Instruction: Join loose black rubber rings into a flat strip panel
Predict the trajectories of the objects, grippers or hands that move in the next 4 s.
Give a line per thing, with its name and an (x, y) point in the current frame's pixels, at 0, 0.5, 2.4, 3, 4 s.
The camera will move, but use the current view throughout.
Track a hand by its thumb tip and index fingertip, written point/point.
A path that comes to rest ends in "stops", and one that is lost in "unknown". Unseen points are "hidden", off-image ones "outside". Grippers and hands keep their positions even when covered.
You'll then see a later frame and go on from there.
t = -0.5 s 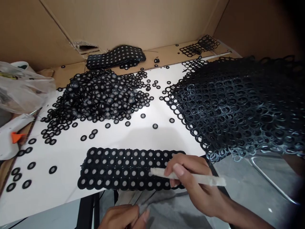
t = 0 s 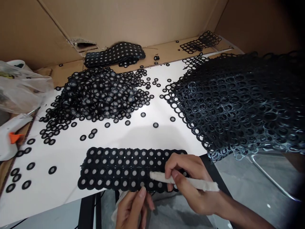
white wrapped stick tool: (184, 181) (185, 189) hidden (181, 188) (178, 195)
right hand: (172, 172)/(169, 182) (173, 179)/(170, 191) (166, 191)/(162, 165) (165, 194)/(152, 189) (149, 196)/(150, 178)

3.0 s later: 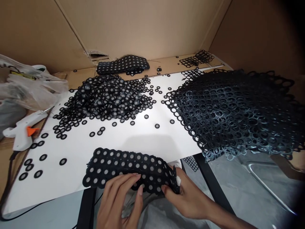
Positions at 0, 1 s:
white wrapped stick tool: (178, 181) (176, 187)
left hand: (135, 189)/(141, 180) (131, 191)/(131, 182)
right hand: (164, 187)/(153, 182) (150, 188)/(151, 174)

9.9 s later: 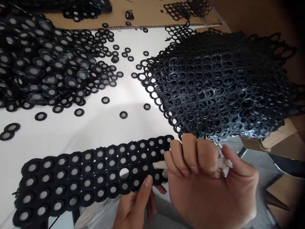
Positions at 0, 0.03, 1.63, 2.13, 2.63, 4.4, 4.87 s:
black rubber ring strip panel: (98, 175) (98, 175) (105, 172) (104, 172) (103, 173) (116, 173) (113, 173)
white wrapped stick tool: (193, 164) (192, 164) (253, 187) (199, 162) (191, 164) (184, 194) (181, 191)
right hand: (233, 131)/(219, 179) (231, 131)/(217, 179) (214, 192)/(219, 200) (172, 164)/(177, 166) (163, 173)/(179, 180) (144, 192)/(156, 197) (147, 187)/(149, 184)

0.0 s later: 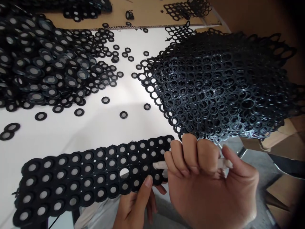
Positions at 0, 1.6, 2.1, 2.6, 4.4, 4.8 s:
black rubber ring strip panel: (98, 175) (105, 172) (104, 172) (103, 173) (116, 173) (113, 173)
white wrapped stick tool: (193, 164) (253, 187) (199, 162) (191, 164) (184, 194) (182, 191)
right hand: (231, 131)/(217, 179) (214, 192)/(220, 200) (172, 164)/(177, 166) (163, 173)/(179, 180) (144, 192)/(156, 197) (147, 187)/(149, 184)

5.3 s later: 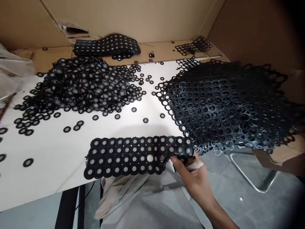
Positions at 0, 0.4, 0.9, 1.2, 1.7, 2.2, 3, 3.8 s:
black rubber ring strip panel: (141, 156) (141, 154) (144, 153) (139, 155) (132, 159) (134, 157) (137, 155) (137, 156)
white wrapped stick tool: (195, 165) (199, 166) (205, 162) (184, 158) (138, 150) (129, 148) (127, 159) (125, 160)
right hand: (172, 154)/(172, 148) (176, 156)/(175, 149) (180, 151)/(182, 143) unknown

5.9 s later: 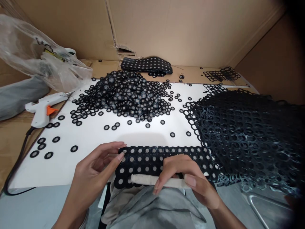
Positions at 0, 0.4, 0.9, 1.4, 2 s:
white wrapped stick tool: (161, 181) (162, 184) (161, 184) (160, 185) (155, 188)
right hand: (183, 176)/(154, 192) (180, 179)/(153, 196) (178, 180)/(152, 197) (178, 183)/(150, 198) (184, 217)/(146, 197)

